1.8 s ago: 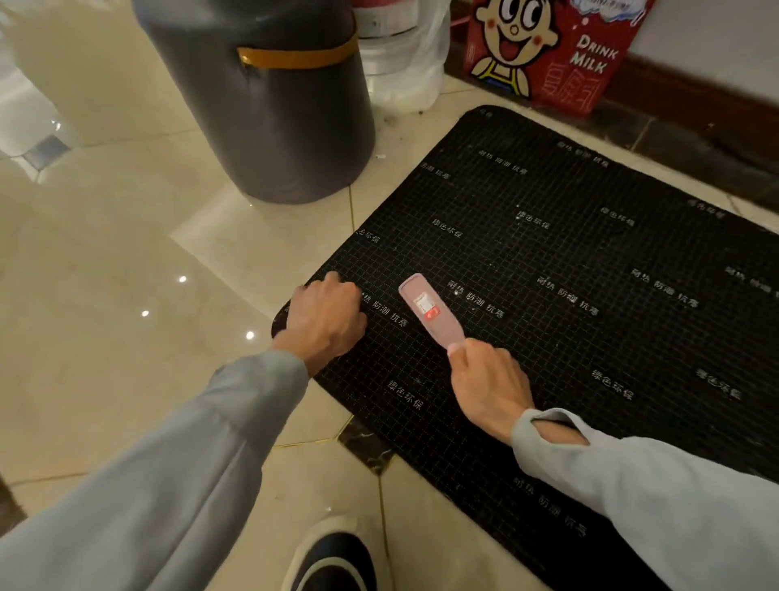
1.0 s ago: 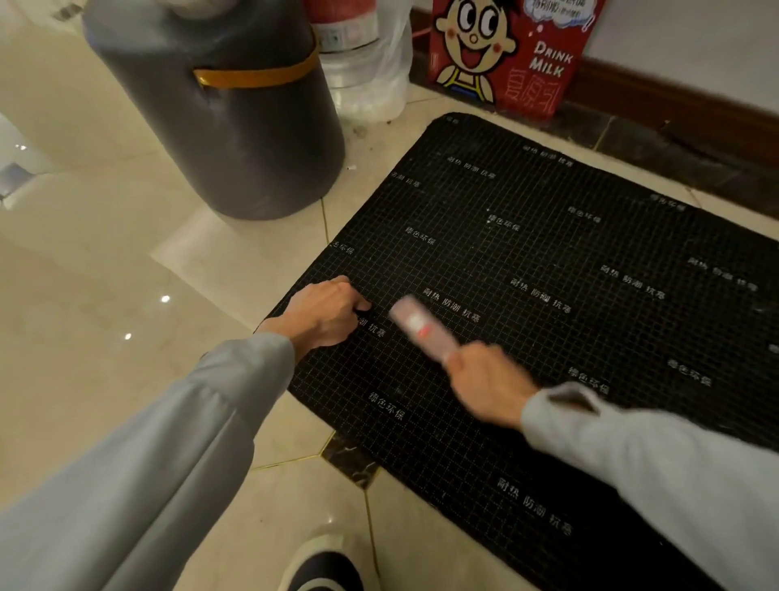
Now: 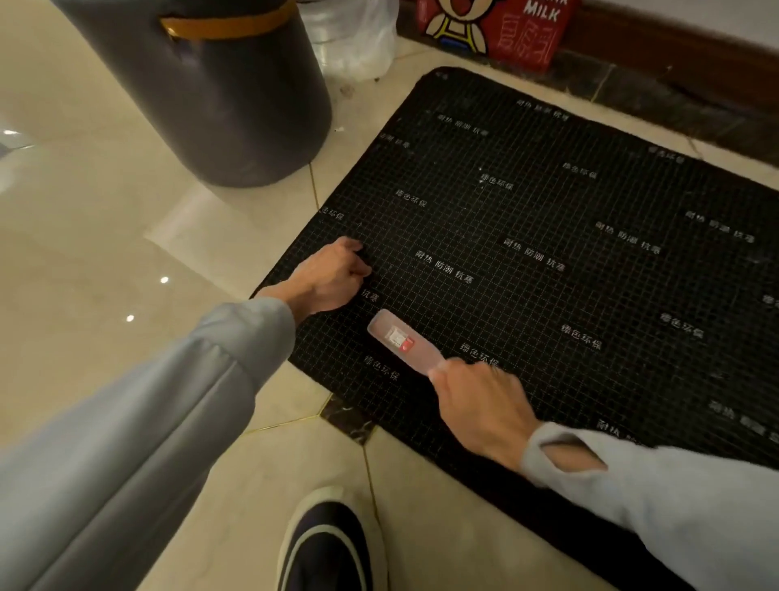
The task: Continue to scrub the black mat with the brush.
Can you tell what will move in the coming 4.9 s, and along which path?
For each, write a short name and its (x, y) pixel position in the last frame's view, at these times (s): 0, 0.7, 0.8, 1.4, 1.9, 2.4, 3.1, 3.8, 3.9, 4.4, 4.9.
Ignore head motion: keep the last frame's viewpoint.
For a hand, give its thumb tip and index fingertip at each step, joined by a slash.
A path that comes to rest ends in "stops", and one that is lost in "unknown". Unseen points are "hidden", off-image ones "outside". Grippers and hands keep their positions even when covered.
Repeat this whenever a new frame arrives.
pink scrubbing brush: (411, 347) (497, 458) (482, 500) (482, 208) (536, 142) (534, 122) (486, 71) (564, 137) (654, 141) outside (698, 222)
left hand: (356, 276)/(371, 271) (469, 344)/(477, 302) (469, 342)/(475, 301) (459, 257)/(452, 231) (481, 240)/(455, 195) (489, 237)/(464, 187) (486, 238)/(463, 183) (491, 250)/(521, 189) (493, 249)/(522, 193) (590, 263)/(596, 201) (659, 282)/(667, 211)
right hand: (438, 365)/(446, 386) (524, 473)/(536, 505) (513, 502)/(535, 535) (504, 231)/(503, 256) (553, 164)/(558, 181) (550, 150)/(551, 162) (496, 101)/(501, 102) (585, 160)/(584, 172) (665, 171)/(663, 189) outside (724, 245)/(708, 268)

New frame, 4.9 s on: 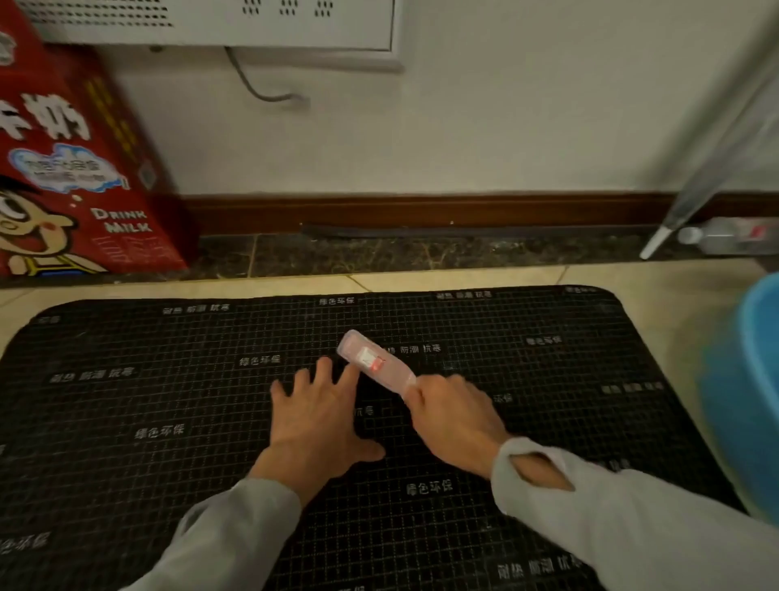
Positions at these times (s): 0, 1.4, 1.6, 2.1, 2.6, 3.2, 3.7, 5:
pink scrubbing brush: (383, 367) (622, 315) (578, 299) (540, 309) (615, 300) (628, 416) (693, 529) outside
left hand: (386, 449)/(357, 363) (472, 431)/(452, 343) (473, 431)/(453, 339) (473, 432)/(454, 342) (473, 431)/(455, 341) (474, 432)/(457, 337) (558, 533)/(554, 431) outside/(605, 556)
right hand: (412, 383)/(419, 402) (616, 350)/(625, 361) (577, 331)/(582, 344) (560, 330)/(558, 349) (613, 335)/(613, 348) (627, 462)/(624, 470) (710, 590)/outside outside

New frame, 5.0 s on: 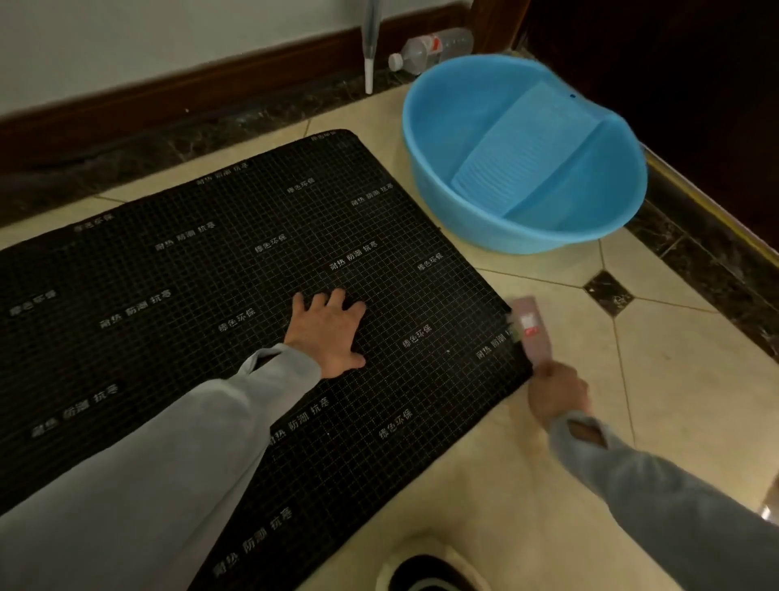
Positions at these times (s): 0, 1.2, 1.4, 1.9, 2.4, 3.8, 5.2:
pink scrubbing brush: (533, 335) (420, 377) (290, 551) outside outside (161, 473) (347, 320)
left hand: (367, 359)/(363, 299) (230, 408)/(244, 374) (217, 408)/(237, 380) (221, 431)/(238, 381) (177, 443)/(198, 404) (67, 445)/(69, 425) (216, 379)/(206, 338)
right hand: (545, 371)/(540, 383) (443, 404)/(448, 431) (329, 537)/(345, 559) outside outside (192, 485)/(221, 498) (372, 336)/(377, 361)

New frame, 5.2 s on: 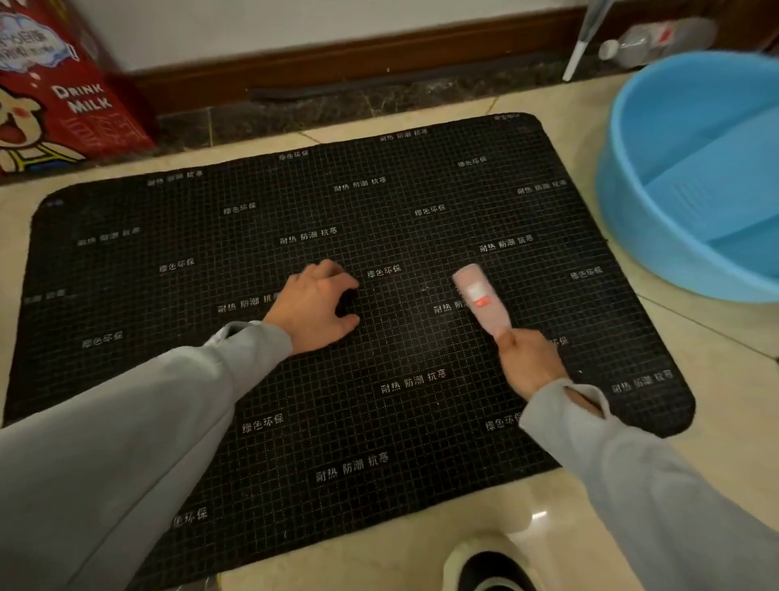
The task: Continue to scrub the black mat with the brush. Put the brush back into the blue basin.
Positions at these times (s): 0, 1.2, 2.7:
pink scrubbing brush: (486, 305) (651, 337) (677, 212)
left hand: (359, 317)/(358, 279) (517, 312)/(506, 293) (672, 189)/(650, 179)
right hand: (507, 328)/(502, 354) (671, 364)/(661, 390) (710, 216)/(714, 224)

